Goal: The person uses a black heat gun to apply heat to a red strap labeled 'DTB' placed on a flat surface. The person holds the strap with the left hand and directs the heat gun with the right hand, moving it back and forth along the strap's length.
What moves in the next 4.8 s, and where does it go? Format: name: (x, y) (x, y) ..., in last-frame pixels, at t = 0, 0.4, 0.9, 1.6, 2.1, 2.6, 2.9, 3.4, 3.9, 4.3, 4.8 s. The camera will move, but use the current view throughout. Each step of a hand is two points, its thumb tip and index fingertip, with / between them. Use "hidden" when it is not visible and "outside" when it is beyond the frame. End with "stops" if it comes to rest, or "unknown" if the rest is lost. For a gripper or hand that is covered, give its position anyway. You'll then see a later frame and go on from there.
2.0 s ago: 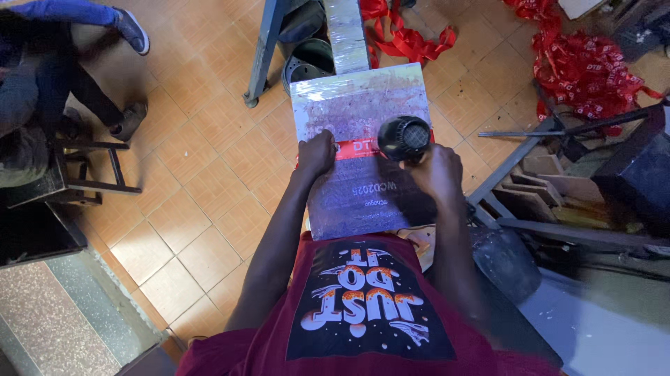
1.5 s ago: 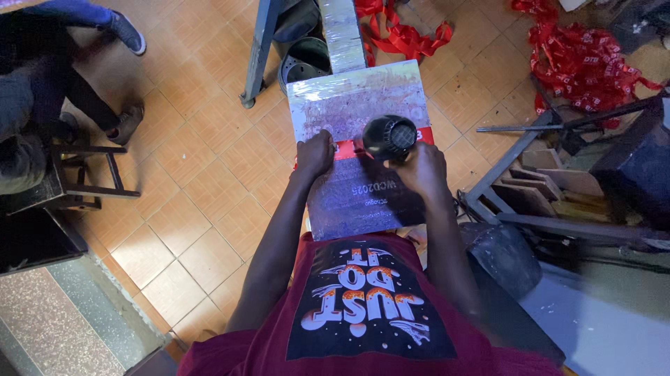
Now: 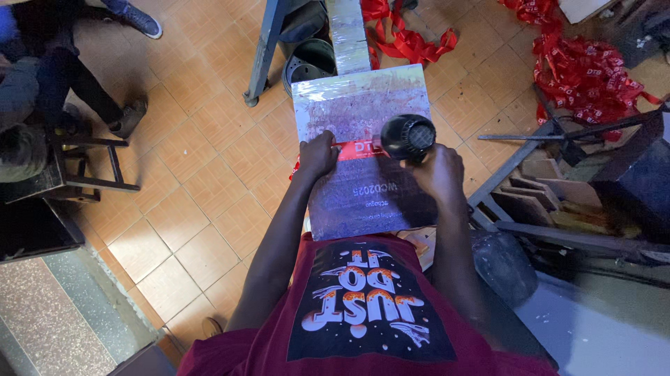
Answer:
black heat gun: (408, 139) (402, 142) (411, 141) (406, 143) (417, 148) (405, 145) (422, 140) (421, 148) (429, 147) (411, 140) (416, 143)
left hand: (337, 149)/(333, 143) (339, 151)/(333, 144) (326, 152)/(320, 146) (343, 149)/(335, 142) (341, 150)/(334, 143) (341, 150)/(333, 144) (341, 150)/(334, 142) (356, 152)/(349, 144) (318, 153)/(313, 149) (344, 149)/(334, 142) (345, 149)/(335, 141)
right hand: (404, 163)/(421, 160) (395, 163)/(415, 164) (407, 164)/(422, 164) (400, 166)/(420, 165) (416, 173)/(429, 171) (401, 167)/(422, 167) (416, 161)/(432, 170) (418, 171)/(435, 176) (427, 162)/(440, 177) (409, 165)/(425, 164) (412, 165)/(430, 166)

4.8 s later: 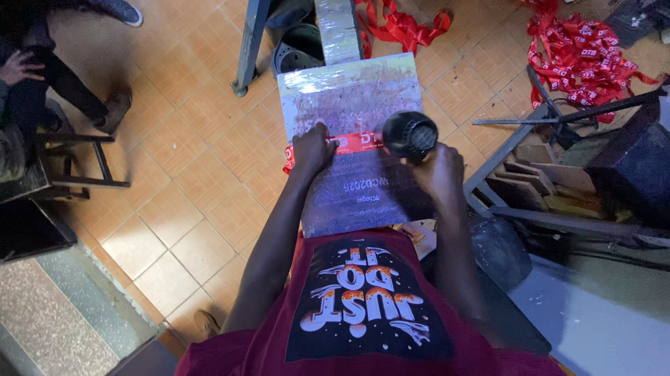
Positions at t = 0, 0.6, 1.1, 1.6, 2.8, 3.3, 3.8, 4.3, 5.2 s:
black heat gun: (409, 137) (421, 141) (408, 137) (425, 139) (400, 143) (410, 142) (391, 138) (395, 140) (407, 140)
left hand: (336, 143)/(326, 135) (336, 143)/(327, 136) (342, 146)/(332, 136) (321, 144)/(315, 142) (337, 142)/(327, 136) (337, 142)/(328, 136) (337, 142)/(327, 135) (337, 142)/(328, 136) (354, 143)/(346, 136)
right hand: (405, 160)/(424, 160) (421, 161)/(433, 166) (404, 160)/(424, 162) (418, 158)/(440, 176) (396, 161)/(416, 163) (410, 165)/(422, 164) (390, 160)/(407, 159) (392, 162)/(411, 159) (403, 162)/(419, 165)

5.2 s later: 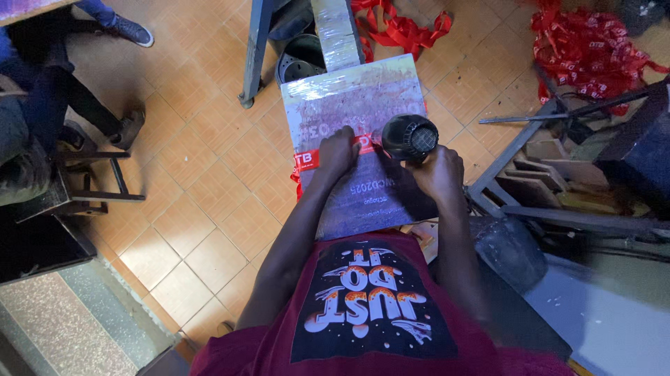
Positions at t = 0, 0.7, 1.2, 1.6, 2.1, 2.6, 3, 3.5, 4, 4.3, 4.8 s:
black heat gun: (409, 139) (401, 138) (393, 144) (401, 146) (404, 137) (406, 141) (421, 128) (422, 121) (401, 126) (400, 133) (407, 134)
left hand: (358, 145)/(350, 139) (338, 149)/(330, 145) (339, 148)/(330, 143) (340, 149)/(329, 145) (340, 148)/(331, 144) (347, 145)/(340, 141) (346, 146)/(343, 145) (315, 146)/(312, 146) (333, 143)/(331, 142) stops
right hand: (406, 161)/(422, 163) (401, 160)/(417, 157) (394, 165)/(410, 162) (399, 167)/(417, 166) (402, 161)/(419, 159) (401, 163)/(423, 164) (414, 155)/(432, 157) (420, 153)/(433, 145) (401, 154)/(414, 148) (397, 158)/(411, 155) (408, 161)/(421, 158)

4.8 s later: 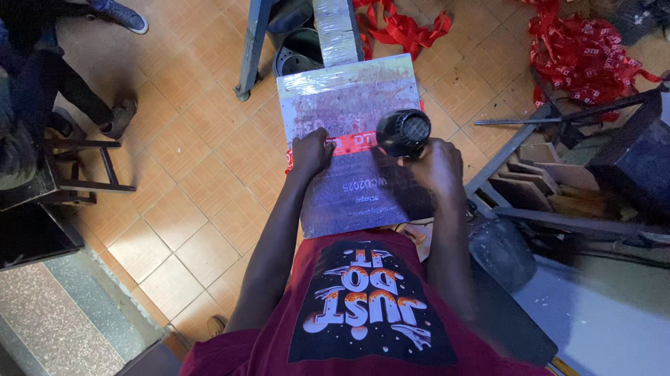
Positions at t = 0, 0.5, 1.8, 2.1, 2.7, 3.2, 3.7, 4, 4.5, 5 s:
left hand: (332, 144)/(326, 139) (332, 143)/(327, 138) (333, 144)/(327, 139) (336, 146)/(328, 137) (343, 142)/(339, 138) (312, 145)/(309, 143) (332, 143)/(330, 140) (325, 143)/(316, 138) stops
right hand: (403, 161)/(416, 158) (402, 158)/(415, 156) (398, 154)/(410, 154) (391, 164)/(404, 158) (388, 159)/(405, 157) (391, 157)/(406, 154) (403, 156)/(415, 157) (399, 161)/(413, 158) (393, 155)/(407, 151) (397, 152)/(410, 151)

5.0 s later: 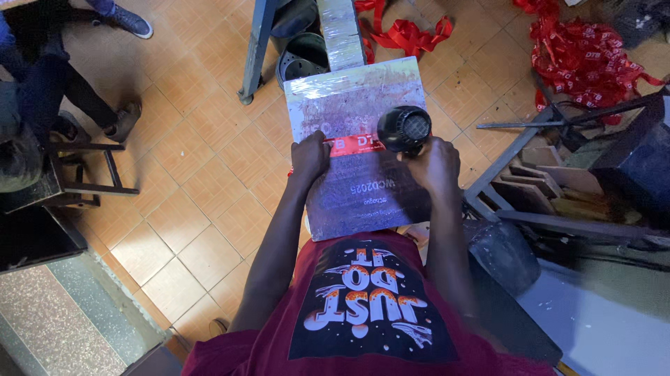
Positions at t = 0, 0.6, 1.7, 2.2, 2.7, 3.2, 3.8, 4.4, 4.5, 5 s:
black heat gun: (404, 131) (412, 135) (399, 134) (405, 135) (410, 136) (416, 138) (396, 136) (408, 140) (416, 138) (403, 140)
left hand: (331, 142)/(324, 140) (330, 142)/(325, 141) (344, 143)/(338, 140) (325, 147)/(317, 142) (333, 144)/(328, 142) (336, 148)/(328, 143) (338, 148)/(329, 142) (356, 149)/(352, 143) (349, 155)/(347, 150) (346, 150)/(340, 143)
right hand: (402, 155)/(415, 154) (412, 161)/(424, 159) (398, 158)/(410, 155) (402, 160)/(414, 158) (409, 162)/(420, 160) (416, 164)/(428, 164) (395, 159)/(410, 155) (406, 166)/(421, 163) (414, 165)/(428, 162) (399, 162)/(413, 159)

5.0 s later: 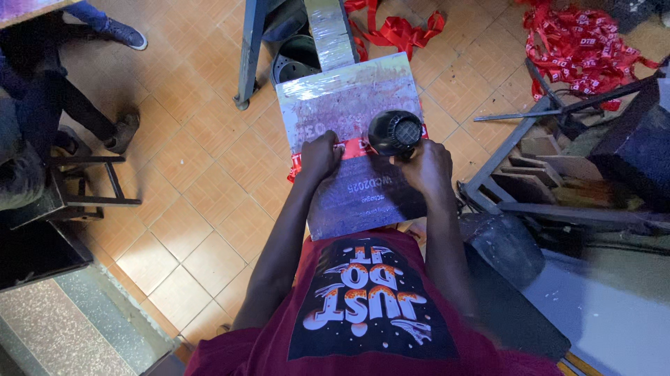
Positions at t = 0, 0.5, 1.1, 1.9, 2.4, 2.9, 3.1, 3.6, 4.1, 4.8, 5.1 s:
black heat gun: (396, 135) (393, 139) (398, 145) (413, 144) (407, 144) (399, 143) (391, 138) (384, 143) (396, 145) (400, 154) (382, 152)
left hand: (341, 149)/(335, 142) (345, 152)/(335, 141) (344, 154)/(334, 142) (342, 155)/(333, 142) (363, 148)/(357, 138) (325, 148)/(321, 141) (341, 146)/(336, 139) (342, 150)/(336, 140) (343, 156)/(336, 140) stops
right hand: (393, 157)/(408, 154) (391, 162)/(404, 161) (394, 169)/(412, 165) (411, 168)/(426, 168) (406, 164)/(420, 166) (400, 167)/(412, 167) (391, 161)/(406, 157) (382, 164)/(399, 162) (395, 168)/(412, 168) (396, 177)/(414, 178) (377, 174)/(400, 172)

